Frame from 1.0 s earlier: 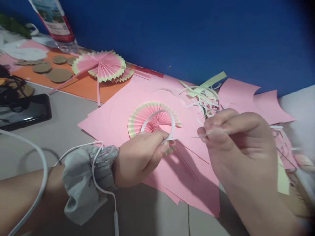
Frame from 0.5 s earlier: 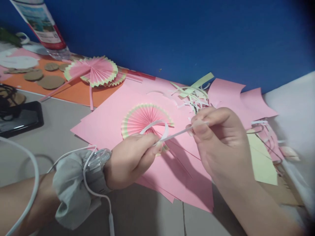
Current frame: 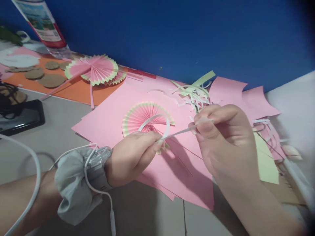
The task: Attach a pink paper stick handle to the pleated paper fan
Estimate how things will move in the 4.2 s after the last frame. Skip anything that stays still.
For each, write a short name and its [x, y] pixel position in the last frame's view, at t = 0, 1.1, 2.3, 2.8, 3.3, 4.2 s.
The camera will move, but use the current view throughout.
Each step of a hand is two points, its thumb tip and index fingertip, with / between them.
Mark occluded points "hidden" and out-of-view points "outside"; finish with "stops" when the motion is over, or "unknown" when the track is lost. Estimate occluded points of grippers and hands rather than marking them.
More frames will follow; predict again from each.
thin white tape roll: [154, 128] [153, 125] [130, 102] [145, 115] [156, 120] [143, 113]
white tape backing strip: [180, 132] [185, 137] [239, 128] hidden hidden hidden
left hand: [161, 142]/[161, 153] [158, 138]/[164, 140] [134, 125]/[143, 121] [146, 136]/[156, 132] [155, 138]/[155, 150] [142, 127]/[154, 128]
right hand: [199, 121]/[210, 126] [196, 135]/[211, 141] [248, 124]/[245, 121] [191, 138]/[188, 107] [177, 143]/[171, 145] [156, 158]/[143, 138]

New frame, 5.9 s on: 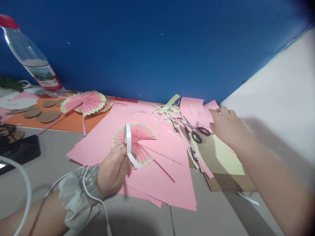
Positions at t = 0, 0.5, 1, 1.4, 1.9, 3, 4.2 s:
thin white tape roll: [127, 138] [128, 138] [122, 133] [120, 132] [128, 136] [133, 136] [134, 140]
black-handled scissors: [193, 128] [182, 131] [166, 134] [154, 141] [153, 149] [154, 146] [156, 152]
short white double-sided tape piece: [137, 163] [140, 170] [140, 135] [131, 120] [146, 124] [146, 124] [151, 128]
left hand: [127, 157]/[135, 158] [128, 158]/[135, 161] [126, 147]/[133, 148] [125, 141]/[133, 142] [132, 146]/[135, 150] [135, 147]/[138, 154] [138, 149]/[143, 160]

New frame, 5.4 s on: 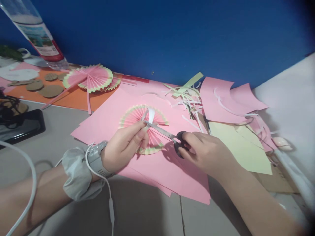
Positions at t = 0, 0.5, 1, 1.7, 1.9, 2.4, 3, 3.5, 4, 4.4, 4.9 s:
thin white tape roll: [149, 117] [149, 118] [146, 121] [113, 103] [112, 103] [109, 101] stops
black-handled scissors: [172, 137] [170, 140] [180, 136] [190, 126] [188, 127] [178, 134] [178, 134] [177, 135] [175, 144] [177, 141] [188, 121]
short white double-sided tape piece: hidden hidden hidden hidden hidden hidden [152, 122] [151, 119] [151, 127] [151, 129] [150, 131]
left hand: [146, 130]/[146, 144] [146, 132]/[149, 140] [148, 131]/[151, 132] [120, 108]/[113, 114] [119, 110]/[119, 103] [139, 107]/[151, 101] [146, 112]/[144, 131] [146, 106]/[137, 123] [147, 117]/[140, 130] [136, 128]/[140, 129] [142, 135]/[143, 127]
right hand: [180, 144]/[181, 140] [178, 149]/[179, 140] [186, 146]/[188, 139] [192, 137]/[196, 131] [189, 137]/[192, 132] [185, 141]/[185, 133] [186, 141]/[185, 133] [185, 142]/[185, 132] [183, 151]/[182, 143] [186, 150]/[185, 142] [192, 133]/[194, 125]

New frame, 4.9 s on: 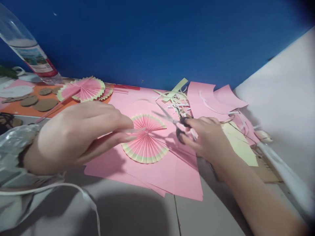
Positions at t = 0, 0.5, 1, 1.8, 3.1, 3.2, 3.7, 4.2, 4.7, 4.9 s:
black-handled scissors: [175, 123] [191, 114] stops
short white double-sided tape piece: [135, 134] [145, 142] [151, 148] [142, 132] [150, 149] [150, 146] [142, 191] [140, 162] [130, 178] [137, 168]
pink paper stick: [176, 149] [176, 149] hidden hidden [173, 133] [162, 140] [182, 197] [178, 185] [174, 186] [172, 166]
right hand: [181, 133]/[182, 126] [199, 118]/[197, 113] [175, 137]/[166, 143] [164, 143]/[164, 143] [164, 138]/[169, 147] [168, 143]/[169, 149] [179, 201]/[159, 192] [178, 172]/[159, 164] [174, 178]/[153, 169] [171, 166]/[154, 152]

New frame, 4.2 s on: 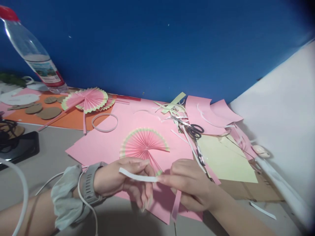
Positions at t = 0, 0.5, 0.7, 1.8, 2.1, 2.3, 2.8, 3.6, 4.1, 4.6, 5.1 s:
short white double-sided tape piece: [139, 177] [128, 194] [135, 183] [163, 200] [152, 164] [151, 158] [152, 156] [156, 167] stops
pink paper stick: [176, 203] [173, 205] [171, 183] [165, 169] [165, 154] [154, 164] [150, 169] [153, 161] [153, 161] [154, 163] [153, 159]
left hand: [151, 162]/[153, 186] [153, 186]/[150, 195] [152, 172]/[148, 178] [161, 182]/[160, 192] [149, 156]/[150, 161] [143, 152]/[145, 154] [142, 157]/[148, 155] [145, 160]/[155, 159] [146, 161]/[156, 157] [143, 163]/[153, 158] [147, 161]/[154, 162]
right hand: [176, 189]/[157, 180] [172, 196]/[152, 185] [169, 182]/[153, 167] [162, 171]/[160, 173] [170, 161]/[168, 168] [161, 169]/[161, 176] [157, 172]/[156, 178] [158, 164]/[159, 172] stops

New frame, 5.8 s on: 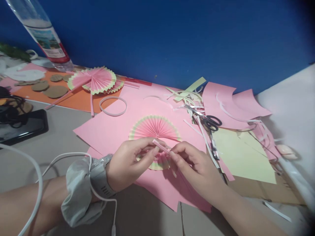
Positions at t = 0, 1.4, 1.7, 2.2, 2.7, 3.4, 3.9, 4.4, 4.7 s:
pink paper stick: [163, 147] [164, 147] [164, 148] [163, 147] [162, 144] [161, 143] [160, 141] stops
left hand: [158, 150]/[166, 151] [159, 149]/[169, 148] [159, 150]/[170, 147] [159, 140]/[168, 150] [152, 133]/[160, 136] [151, 131]/[157, 136] [152, 130]/[157, 134] [151, 129]/[156, 131] [149, 127]/[157, 131]
right hand: [171, 153]/[172, 162] [172, 153]/[173, 161] [172, 153]/[172, 160] [170, 153]/[171, 160] [171, 151]/[162, 150] [172, 150]/[171, 158] [172, 148]/[172, 157] [170, 147]/[171, 156] [169, 146]/[170, 155]

